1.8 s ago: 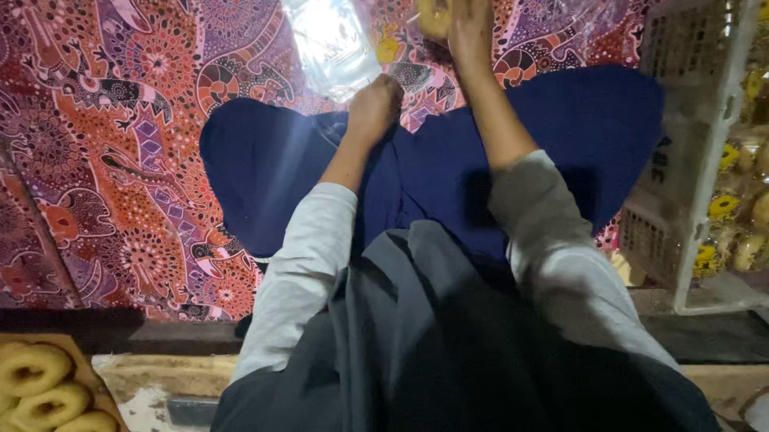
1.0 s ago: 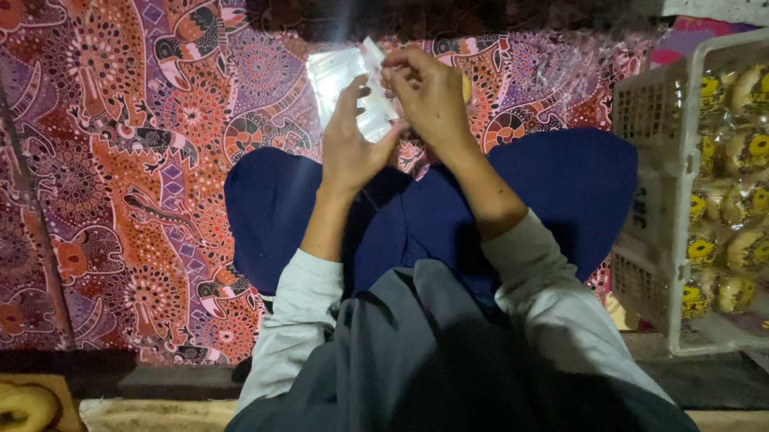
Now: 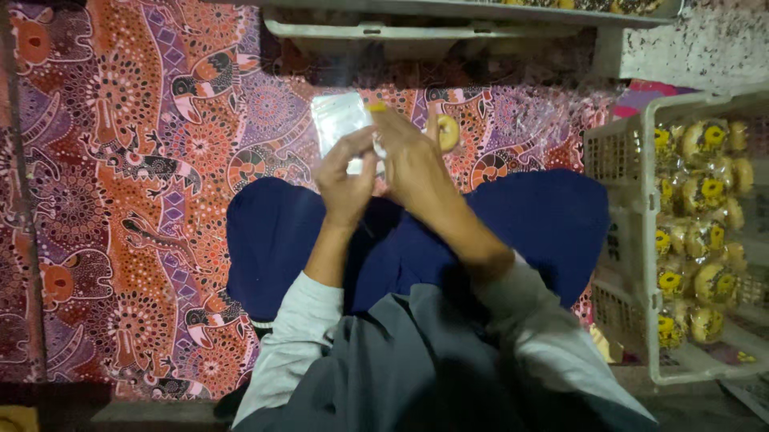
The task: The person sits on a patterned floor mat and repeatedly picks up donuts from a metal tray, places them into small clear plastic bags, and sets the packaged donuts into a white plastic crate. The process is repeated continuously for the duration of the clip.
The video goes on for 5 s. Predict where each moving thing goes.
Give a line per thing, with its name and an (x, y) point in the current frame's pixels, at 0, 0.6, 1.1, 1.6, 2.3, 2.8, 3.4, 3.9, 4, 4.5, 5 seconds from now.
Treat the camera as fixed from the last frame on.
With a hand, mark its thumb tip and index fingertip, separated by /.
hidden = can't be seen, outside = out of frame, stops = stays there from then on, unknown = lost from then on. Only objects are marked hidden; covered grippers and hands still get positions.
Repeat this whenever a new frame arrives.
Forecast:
chocolate sprinkle donut: hidden hidden (327, 89) (315, 116) (261, 268) (271, 268) (291, 255) (287, 239) (298, 216) (451, 117) (459, 111)
clear plastic bag with yellow logo: (377, 118) (298, 98) (282, 90) (300, 101) (262, 254) (268, 268) (289, 248) (285, 235) (298, 216) (449, 117) (456, 113)
stack of clear plastic bags: (342, 125) (342, 125) (342, 125) (342, 125) (342, 125) (342, 125) (342, 125) (342, 125) (342, 125) (364, 132) (361, 143)
left hand: (366, 145)/(361, 133) (274, 100)/(277, 95) (258, 101)/(273, 90) (308, 121)/(311, 90) (256, 230)/(268, 230) (273, 230)/(277, 221) (252, 233)/(270, 221) (267, 238)/(270, 244) (287, 228)/(288, 233) (366, 121)/(371, 104) (369, 123)/(364, 122)

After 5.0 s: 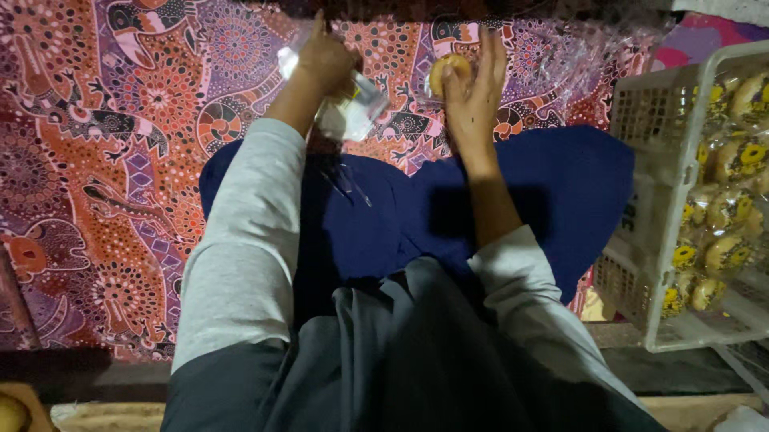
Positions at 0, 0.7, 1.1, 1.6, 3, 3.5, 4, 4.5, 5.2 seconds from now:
chocolate sprinkle donut: (451, 76) (429, 99) stops
chocolate sprinkle donut: hidden hidden hidden hidden hidden (246, 62) (238, 209) (232, 266) (264, 221)
clear plastic bag with yellow logo: (448, 77) (429, 100) stops
clear plastic bag with yellow logo: hidden hidden (331, 99) (311, 115) (233, 25) (194, 50) (235, 207) (228, 264) (258, 214)
stack of clear plastic bags: (340, 96) (325, 95) (317, 107) stops
left hand: (351, 66)/(346, 65) (294, 70)/(286, 51) (319, 80)/(317, 78) (282, 73)/(276, 55) (204, 24)/(233, 3) (223, 39)/outside (235, 200)/(229, 184) (210, 207)/(215, 194) (193, 216)/(200, 193)
right hand: (451, 73)/(483, 33) (358, 98)/(370, 91) (353, 78)/(369, 37) (322, 79)/(322, 64) unknown

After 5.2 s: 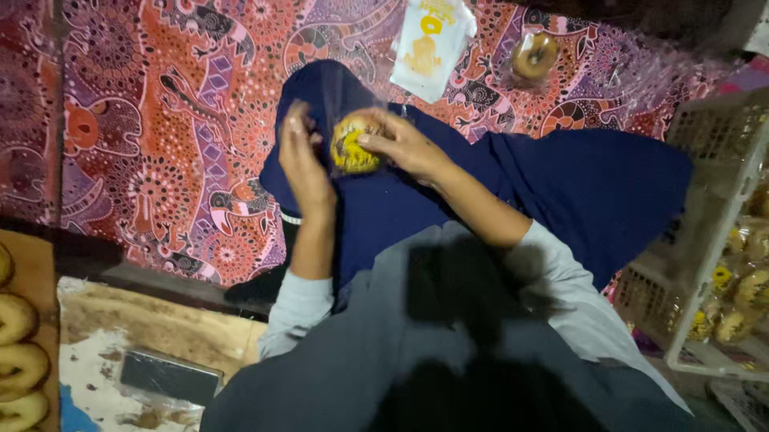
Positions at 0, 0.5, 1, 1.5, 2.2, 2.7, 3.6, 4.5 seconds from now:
chocolate sprinkle donut: (357, 144) (349, 114) (481, 98) (525, 107) stops
clear plastic bag with yellow logo: (354, 134) (348, 112) (479, 100) (525, 108) stops
clear plastic bag with yellow logo: hidden hidden (424, 44) (423, 49) (428, 68) (433, 106) stops
left hand: (304, 119)/(310, 103) (305, 131)/(310, 144) (405, 77)/(401, 64) (406, 68)/(401, 64) (418, 80)/(399, 39) (376, 42)/(358, 9) (330, 132)/(308, 103) (321, 138)/(296, 109)
right hand: (359, 136)/(351, 115) (366, 114)/(371, 113) (475, 86)/(474, 77) (424, 73)/(423, 64) (427, 50)/(428, 51) (461, 86)/(458, 72) (466, 68)/(467, 58) (457, 78)/(455, 74)

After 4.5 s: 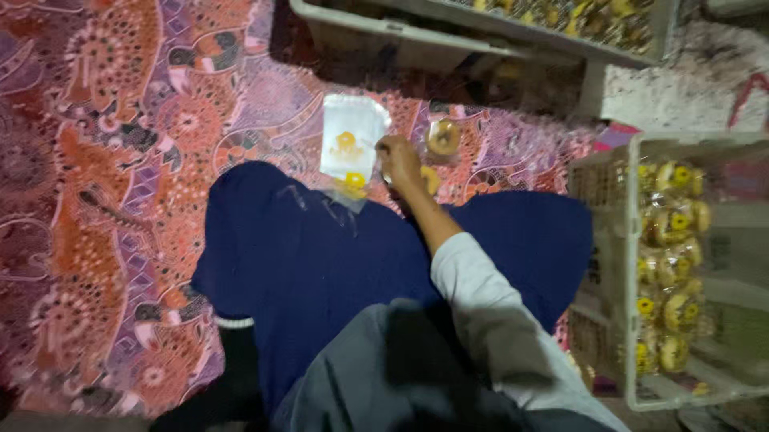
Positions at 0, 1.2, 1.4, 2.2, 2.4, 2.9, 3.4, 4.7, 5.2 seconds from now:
chocolate sprinkle donut: hidden outside outside outside outside outside (378, 60) (297, 194) (272, 284)
clear plastic bag with yellow logo: (352, 186) (366, 145) (365, 154) (351, 143) (358, 91) (303, 94) (282, 92) (291, 182) (278, 257)
left hand: (257, 228)/(230, 203) (357, 154)/(357, 146) (336, 148)/(340, 145) (339, 130)/(335, 124) (357, 140)/(347, 124) (272, 86)/(275, 84) (247, 92)/(273, 77) (332, 226)/(299, 199) (250, 244)/(258, 235)
right hand: (379, 158)/(377, 155) (378, 155)/(376, 153) (392, 134)/(391, 133) (364, 150)/(356, 134) (363, 138)/(362, 108) outside (380, 92)/(396, 27) (332, 193)/(317, 165) (278, 260)/(276, 251)

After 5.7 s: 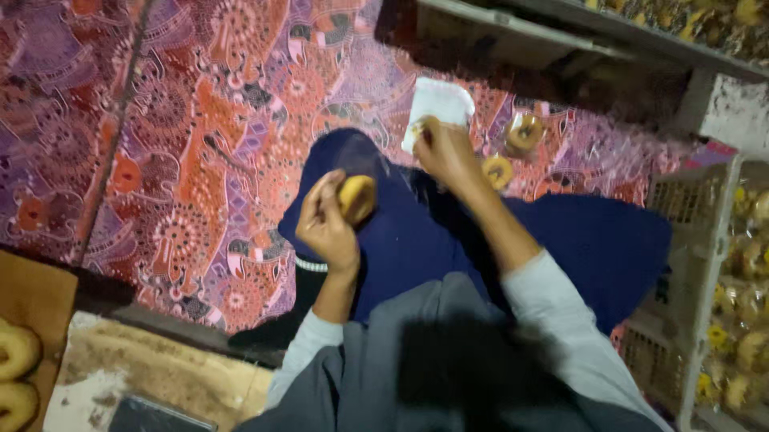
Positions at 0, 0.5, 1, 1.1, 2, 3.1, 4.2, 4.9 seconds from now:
chocolate sprinkle donut: (356, 199) (350, 220) (353, 246) (370, 231) (367, 210) (494, 161) hidden (529, 134)
clear plastic bag with yellow logo: (357, 190) (350, 210) (351, 238) (366, 223) (362, 203) (490, 163) hidden (529, 135)
clear plastic bag with yellow logo: hidden hidden hidden hidden hidden (438, 132) (430, 64) (380, 70)
left hand: (335, 185)/(337, 173) (318, 189)/(321, 179) (337, 219)/(340, 220) (341, 220)/(345, 221) (332, 193)/(338, 196) (429, 114)/(427, 100) (413, 57)/(404, 44) (357, 58)/(367, 56)
right hand: (398, 150)/(391, 132) (377, 192)/(369, 186) (367, 221)/(366, 217) (380, 205)/(375, 203) (375, 188)/(372, 182) (510, 147)/(519, 134) (445, 113)/(438, 83) unknown

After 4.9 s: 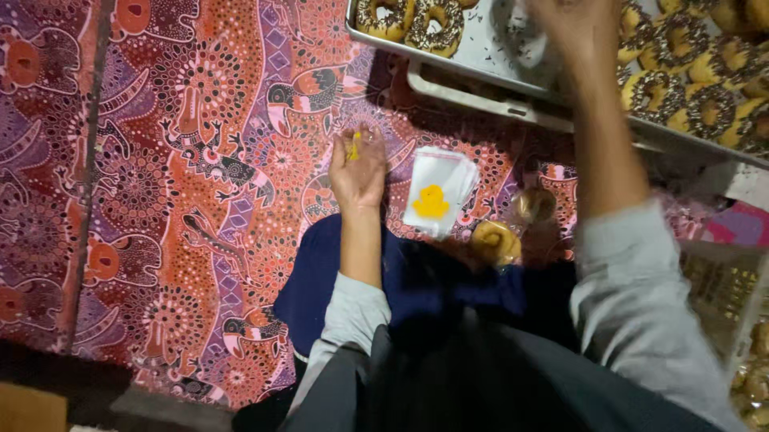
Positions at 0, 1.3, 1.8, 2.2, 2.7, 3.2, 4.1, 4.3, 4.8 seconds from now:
chocolate sprinkle donut: (535, 204) (535, 204) (535, 204) (535, 204) (535, 204) (535, 204) (535, 204) (576, 182) hidden
chocolate sprinkle donut: hidden (398, 278) (398, 256) (392, 252) (386, 248) (367, 240) (465, 186) (476, 181) hidden
clear plastic bag with yellow logo: (533, 206) (533, 206) (533, 206) (533, 206) (533, 206) (533, 206) (533, 206) (575, 184) hidden
clear plastic bag with yellow logo: (358, 146) (399, 264) (398, 252) (393, 243) (388, 233) (369, 237) (464, 188) (476, 182) hidden
left hand: (333, 137)/(343, 135) (368, 251)/(377, 247) (373, 252)/(377, 242) (380, 245)/(380, 233) (374, 257)/(358, 239) (348, 264)/(352, 269) (463, 189)/(465, 186) (476, 199)/(464, 168) (522, 213)/(513, 172)

